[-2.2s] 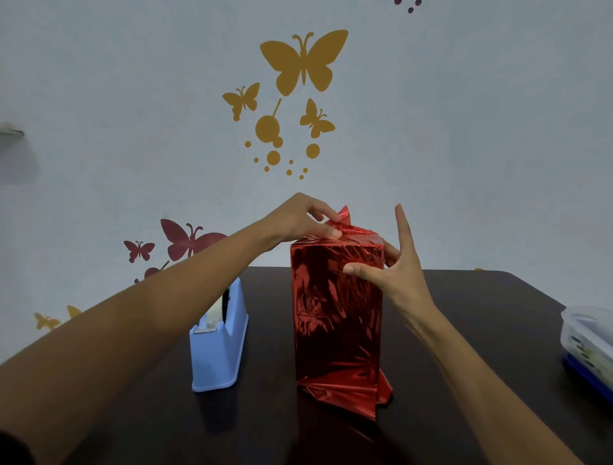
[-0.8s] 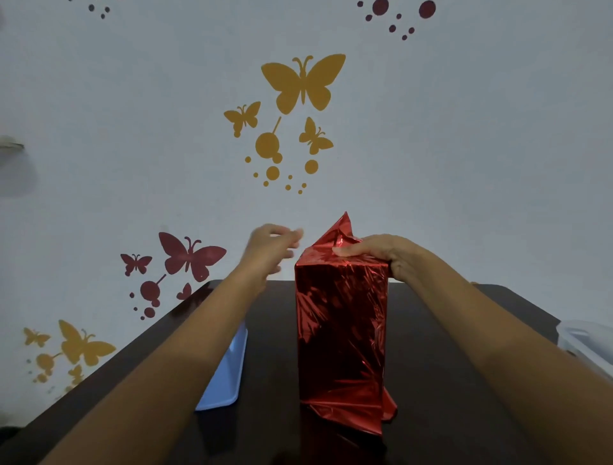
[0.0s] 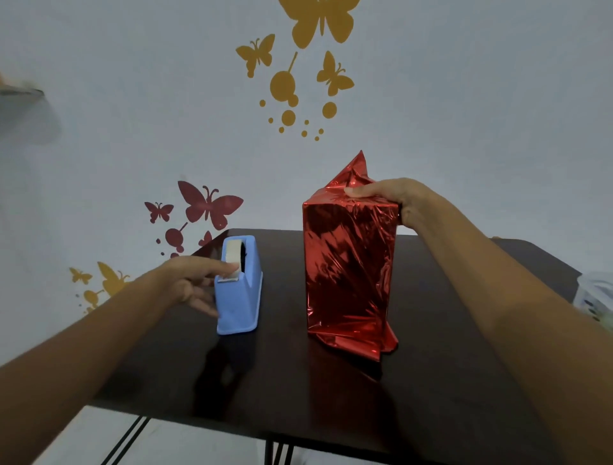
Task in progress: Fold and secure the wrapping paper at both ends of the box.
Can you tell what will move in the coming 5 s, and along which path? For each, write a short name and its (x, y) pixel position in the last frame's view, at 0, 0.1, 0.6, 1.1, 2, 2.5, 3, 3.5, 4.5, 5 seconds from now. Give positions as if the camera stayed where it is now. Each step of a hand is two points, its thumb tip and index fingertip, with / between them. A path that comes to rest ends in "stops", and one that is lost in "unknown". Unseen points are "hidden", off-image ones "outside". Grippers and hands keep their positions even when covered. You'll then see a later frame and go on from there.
blue tape dispenser: (239, 286) (241, 286) (250, 283) (253, 284) (226, 286) (221, 289) (219, 291) (218, 269) stops
left hand: (242, 275)/(229, 277) (244, 277)/(232, 275) (251, 263)/(245, 266) (261, 249)/(254, 251) (220, 254)/(222, 263) (217, 270)/(219, 271) (204, 286)/(211, 286) (201, 302)/(200, 302) (346, 178)/(339, 185) (343, 188)/(339, 185)
right hand: (343, 199)/(353, 200) (343, 199)/(355, 200) (342, 198)/(353, 200) (342, 195)/(356, 197) (341, 194)/(355, 197) (342, 194)/(358, 198) (342, 195)/(355, 198) (343, 203)/(353, 203) (343, 195)/(375, 185) (343, 194)/(370, 180)

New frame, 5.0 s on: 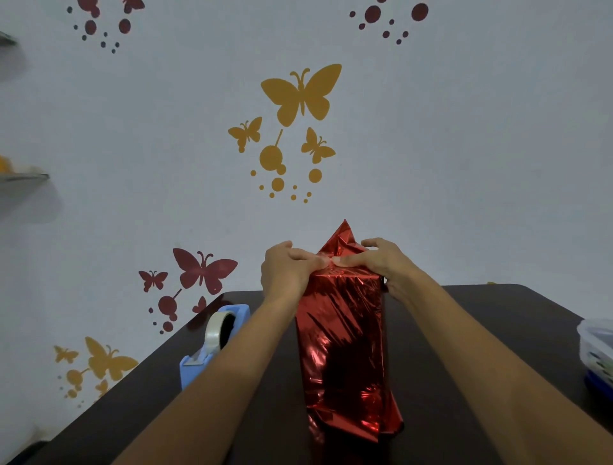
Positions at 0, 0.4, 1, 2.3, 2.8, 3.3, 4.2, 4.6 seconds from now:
blue tape dispenser: (213, 347) (213, 347) (213, 347) (220, 359) (219, 361) (217, 363) (219, 371) (219, 371)
left hand: (330, 255)/(326, 253) (326, 259)/(296, 258) (300, 252)/(302, 259) (207, 346)/(206, 350) (194, 368)/(195, 369) (187, 399)/(184, 400) (354, 253)/(358, 252) (351, 264)/(354, 262)
right hand: (331, 261)/(356, 242) (331, 262)/(353, 241) (331, 258)/(346, 256) (195, 378)/(216, 351) (201, 380)/(217, 353) (201, 384)/(218, 352) (338, 301)/(398, 232) (336, 304)/(393, 234)

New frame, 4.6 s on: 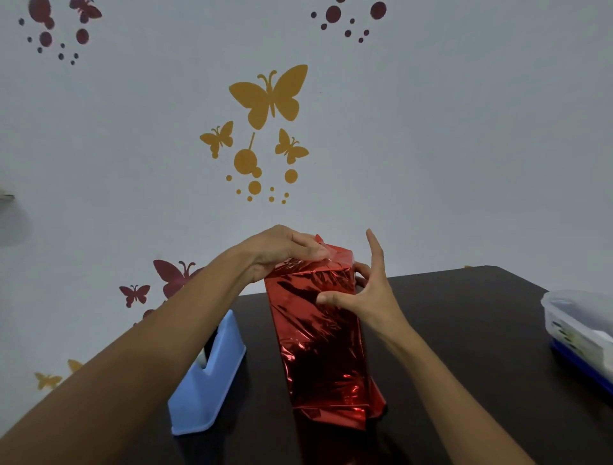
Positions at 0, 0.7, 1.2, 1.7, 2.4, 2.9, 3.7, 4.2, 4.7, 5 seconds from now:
box wrapped in red foil paper: (321, 336) (318, 335) (319, 336) (332, 336) stops
left hand: (325, 259)/(328, 257) (330, 262)/(312, 213) (338, 248)/(309, 226) (301, 355)/(305, 315) (328, 281)/(308, 234) (334, 250)/(335, 235) (322, 223)/(325, 225) (328, 249)/(332, 246) (330, 253)/(329, 239) (323, 253)/(323, 245)
right hand: (311, 300)/(363, 227) (305, 300)/(357, 225) (311, 302)/(363, 227) (326, 284)/(358, 240) (347, 295)/(344, 261) (346, 300)/(344, 263) (348, 302)/(344, 265) (345, 299)/(343, 259) (327, 249)/(336, 256) (316, 259)/(329, 261)

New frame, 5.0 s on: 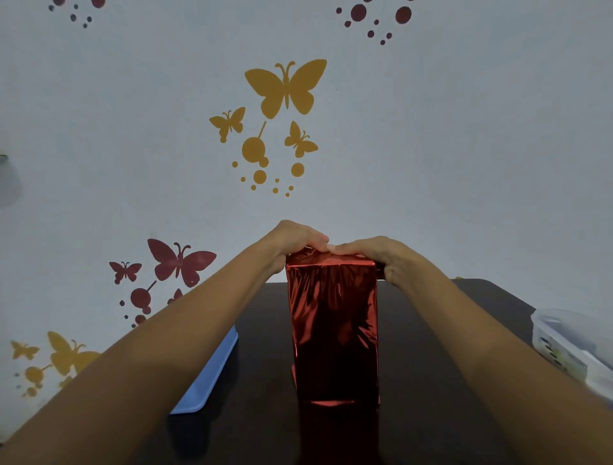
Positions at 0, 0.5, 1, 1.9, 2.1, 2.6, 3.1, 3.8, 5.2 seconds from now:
left hand: (331, 248)/(330, 240) (208, 293)/(202, 289) (192, 345)/(176, 351) (178, 362)/(181, 358) (181, 362)/(174, 359) (183, 384)/(179, 378) (353, 230)/(346, 234) (335, 238)/(337, 250) (338, 248)/(328, 223)
right hand: (324, 253)/(335, 257) (328, 257)/(338, 259) (327, 257)/(335, 258) (329, 255)/(335, 255) (330, 252)/(334, 253) (329, 257)/(331, 258) (330, 253)/(333, 255) (331, 254)/(333, 257) (346, 236)/(337, 254)

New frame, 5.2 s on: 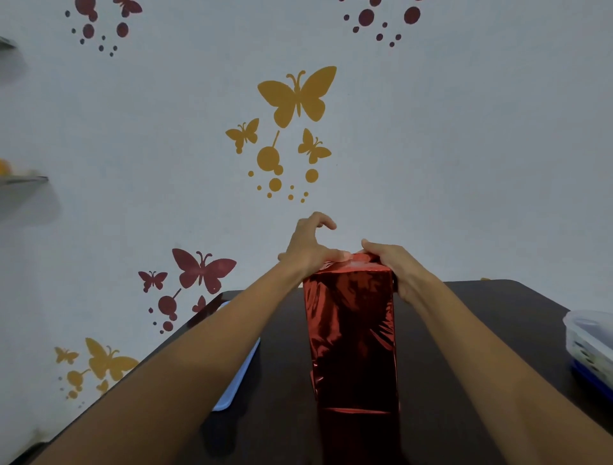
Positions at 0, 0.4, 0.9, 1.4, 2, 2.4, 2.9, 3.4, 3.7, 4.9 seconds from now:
box wrapped in red foil paper: (351, 336) (351, 335) (352, 335) (353, 334) (353, 335) (350, 333) (338, 257) (365, 300) (354, 317) (355, 315)
left hand: (351, 253)/(341, 229) (349, 260)/(351, 254) (342, 222)/(353, 254) (351, 233)/(353, 261) (353, 242)/(339, 274) (368, 261)/(356, 230) (287, 264)/(297, 284) (297, 278)/(284, 288) (373, 254)/(352, 248) (287, 232)/(289, 228)
right hand: (359, 241)/(351, 260) (363, 237)/(357, 263) (368, 238)/(361, 258) (368, 238)/(359, 259) (366, 239)/(359, 259) (386, 231)/(357, 254) (441, 251)/(479, 269) (374, 302)/(381, 279) (368, 312)/(366, 284) (388, 287)/(392, 257)

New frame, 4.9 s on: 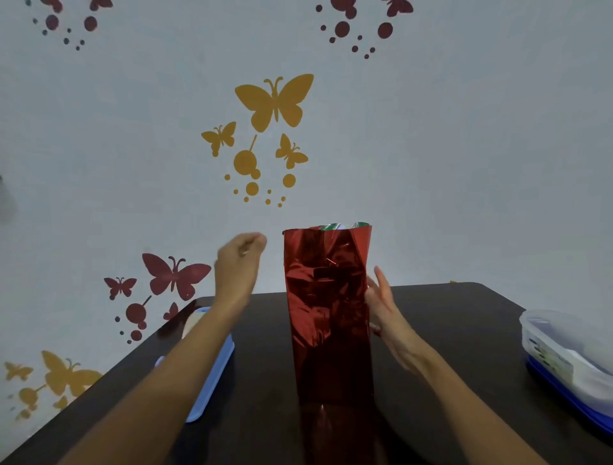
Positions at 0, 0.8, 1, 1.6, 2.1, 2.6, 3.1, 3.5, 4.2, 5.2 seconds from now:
box wrapped in red foil paper: (329, 318) (329, 326) (325, 325) (329, 331) (330, 328) (330, 326) stops
left hand: (262, 236)/(265, 232) (269, 260)/(298, 258) (270, 259)/(300, 258) (274, 264)/(297, 256) (329, 243)/(293, 224) (213, 312)/(199, 303) (181, 340)/(170, 362) (189, 349)/(181, 358) (185, 348)/(178, 351) (175, 368)/(177, 376)
right hand: (360, 290)/(365, 261) (343, 256)/(333, 253) (329, 256)/(320, 252) (327, 284)/(321, 258) (322, 289)/(329, 241) (324, 288)/(335, 233) (326, 284)/(336, 232) (324, 285)/(338, 233) (324, 285)/(340, 234) (327, 278)/(345, 232)

